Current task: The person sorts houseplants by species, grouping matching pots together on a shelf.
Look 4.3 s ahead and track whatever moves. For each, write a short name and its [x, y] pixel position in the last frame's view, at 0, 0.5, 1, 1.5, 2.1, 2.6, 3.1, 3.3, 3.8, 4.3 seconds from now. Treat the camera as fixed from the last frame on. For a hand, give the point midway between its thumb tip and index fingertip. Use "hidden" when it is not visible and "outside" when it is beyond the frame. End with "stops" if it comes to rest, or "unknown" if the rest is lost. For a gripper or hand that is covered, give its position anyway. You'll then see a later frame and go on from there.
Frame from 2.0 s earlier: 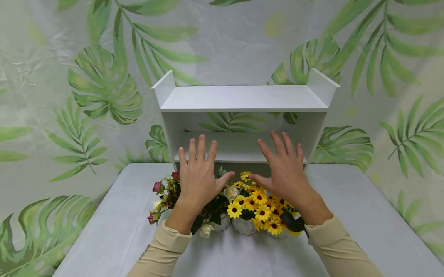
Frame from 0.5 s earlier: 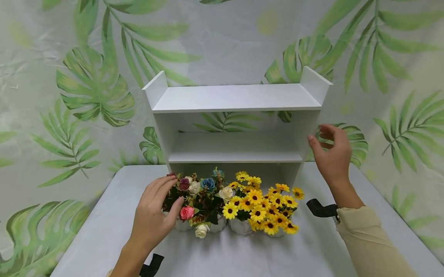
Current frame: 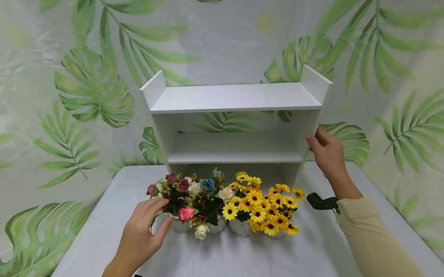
white pot of burgundy roses: [174, 203] [174, 203] [172, 203] [172, 202] [166, 203] [146, 194] [134, 165] [136, 153] [150, 111] [161, 73]
left hand: [175, 208] [175, 218] [180, 211] [183, 212] [175, 212] [155, 193] [146, 164] [150, 154] [163, 112] [172, 76]

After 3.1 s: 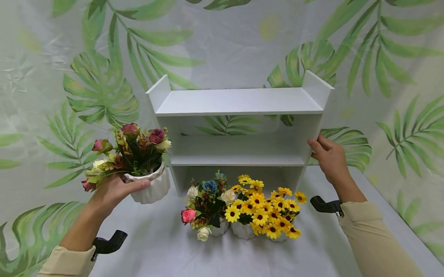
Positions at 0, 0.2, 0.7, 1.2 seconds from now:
white pot of burgundy roses: [139, 165] [142, 153] [156, 112] [168, 76]
left hand: [151, 165] [155, 155] [169, 114] [178, 79]

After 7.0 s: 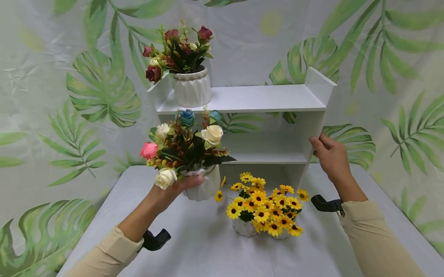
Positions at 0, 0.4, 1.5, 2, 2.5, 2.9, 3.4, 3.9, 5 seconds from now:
white pot of pink, cream and blue roses: [194, 159] [206, 115] [238, 58] [240, 61] stops
left hand: [203, 161] [220, 123] [245, 65] [246, 69] [247, 70] [249, 71] [231, 113] [221, 212] [249, 209]

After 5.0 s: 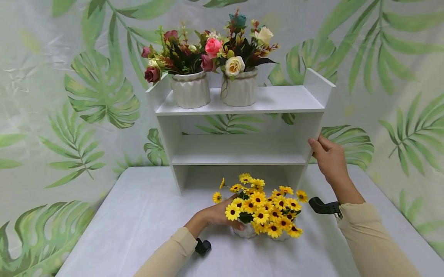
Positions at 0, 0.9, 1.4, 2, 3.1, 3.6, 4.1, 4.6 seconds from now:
white pot of yellow daisies: [245, 207] [237, 200] [222, 188] [213, 171] [224, 132] [235, 130] [243, 134] [243, 135]
left hand: [248, 209] [241, 206] [228, 197] [219, 181] [230, 136] [238, 132] [246, 134] [245, 135]

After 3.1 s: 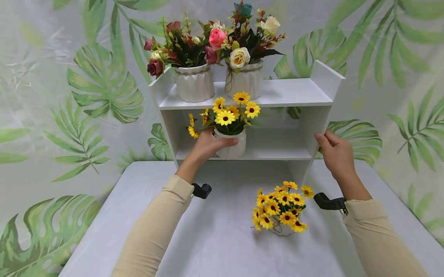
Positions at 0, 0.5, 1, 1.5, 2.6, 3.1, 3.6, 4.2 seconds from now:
white pot of yellow daisies: [228, 127] [239, 125] [248, 129] stops
left hand: [234, 132] [243, 127] [251, 129] [249, 130] [258, 231] [278, 216] [293, 214] [287, 211]

